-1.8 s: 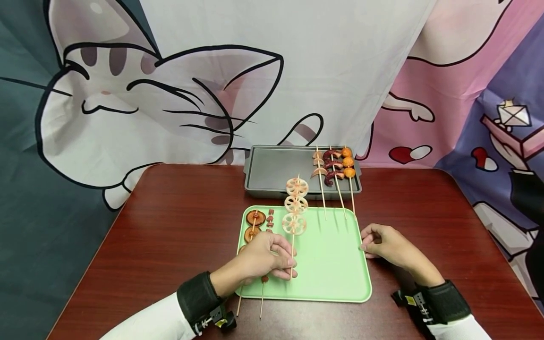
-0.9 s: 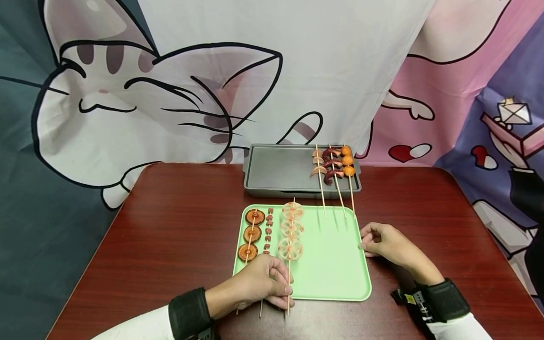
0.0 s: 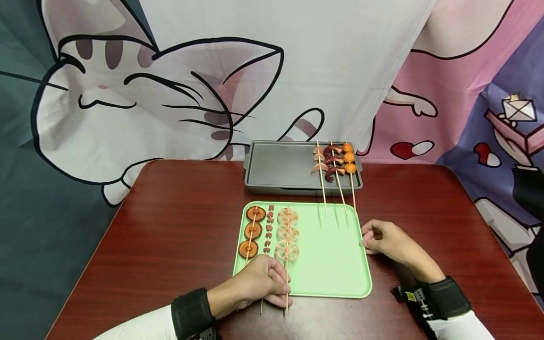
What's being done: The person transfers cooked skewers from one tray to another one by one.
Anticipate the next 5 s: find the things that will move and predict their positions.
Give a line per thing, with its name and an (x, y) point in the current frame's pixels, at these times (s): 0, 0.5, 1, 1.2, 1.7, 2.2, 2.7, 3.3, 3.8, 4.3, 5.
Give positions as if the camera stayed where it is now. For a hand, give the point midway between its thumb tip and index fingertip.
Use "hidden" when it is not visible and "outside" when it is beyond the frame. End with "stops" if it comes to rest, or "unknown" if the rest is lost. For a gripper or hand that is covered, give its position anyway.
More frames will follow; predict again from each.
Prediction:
left hand: (283, 288) (284, 288) (283, 285) (281, 286) (280, 289) (277, 258) (251, 222) (234, 209) (235, 215) (237, 221) (237, 222)

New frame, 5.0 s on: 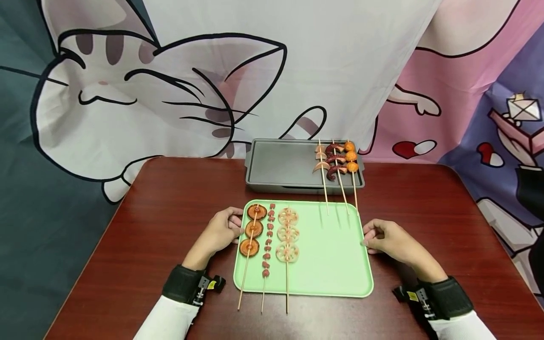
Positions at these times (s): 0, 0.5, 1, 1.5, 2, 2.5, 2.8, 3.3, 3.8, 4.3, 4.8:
shrimp skewer: (322, 164) (322, 164) (322, 164) (322, 164) (322, 164) (322, 164) (322, 164) (322, 164) (319, 165) (317, 162) (307, 174)
right hand: (355, 239) (355, 238) (360, 228) (374, 198) (357, 181) (332, 184) (325, 189) (318, 197) (318, 201) (318, 197) (315, 213)

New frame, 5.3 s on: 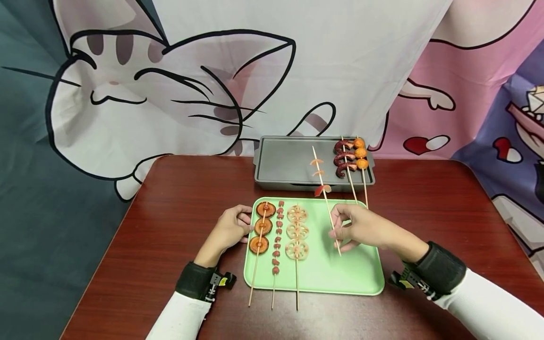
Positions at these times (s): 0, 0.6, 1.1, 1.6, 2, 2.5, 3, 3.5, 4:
shrimp skewer: (323, 188) (333, 212) (332, 229) (325, 232) (320, 234) stops
right hand: (326, 233) (331, 259) (331, 277) (324, 278) (321, 279) (321, 280) (319, 280) (319, 277) (327, 259)

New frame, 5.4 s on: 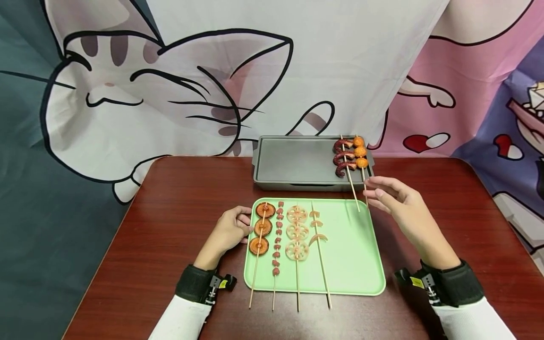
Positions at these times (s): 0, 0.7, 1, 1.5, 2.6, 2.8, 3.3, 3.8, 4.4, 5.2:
octopus tentacle skewer: (345, 157) (345, 157) (345, 157) (345, 158) (337, 158) (336, 157) (336, 170) (334, 181) (341, 200) (343, 222)
right hand: (365, 186) (351, 185) (347, 188) (345, 192) (342, 193) (342, 196) (343, 212) (343, 228) (343, 253) (344, 277)

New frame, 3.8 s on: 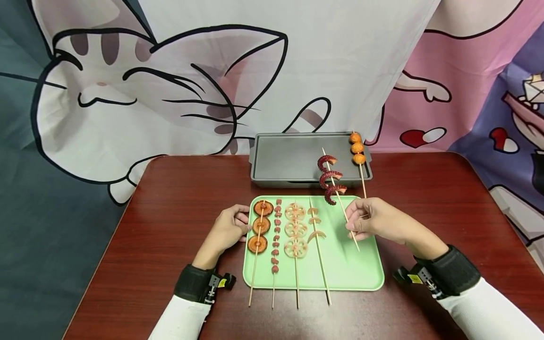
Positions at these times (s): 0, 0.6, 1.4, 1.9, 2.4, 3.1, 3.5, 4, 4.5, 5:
octopus tentacle skewer: (332, 178) (339, 196) (341, 219) (338, 223) stops
right hand: (341, 225) (341, 249) (343, 274) (343, 275) (340, 277) (339, 261) (342, 234) (372, 186) (390, 165) (376, 176)

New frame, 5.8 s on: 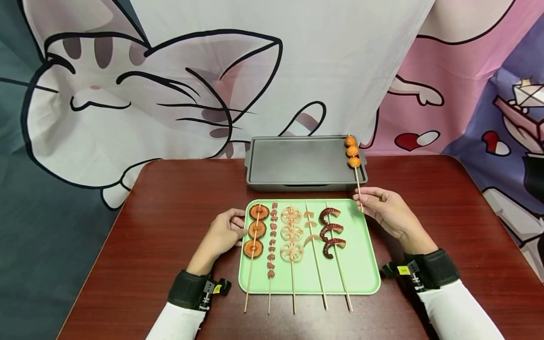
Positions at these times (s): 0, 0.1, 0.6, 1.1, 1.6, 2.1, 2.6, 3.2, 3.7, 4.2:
orange meatball skewer: (353, 152) (353, 152) (352, 152) (355, 147) (358, 142) (354, 155) (359, 170) (366, 190) (361, 208) (359, 219)
right hand: (351, 195) (351, 194) (351, 194) (352, 196) (352, 199) (352, 215) (353, 233) (359, 257) (362, 278) (366, 288)

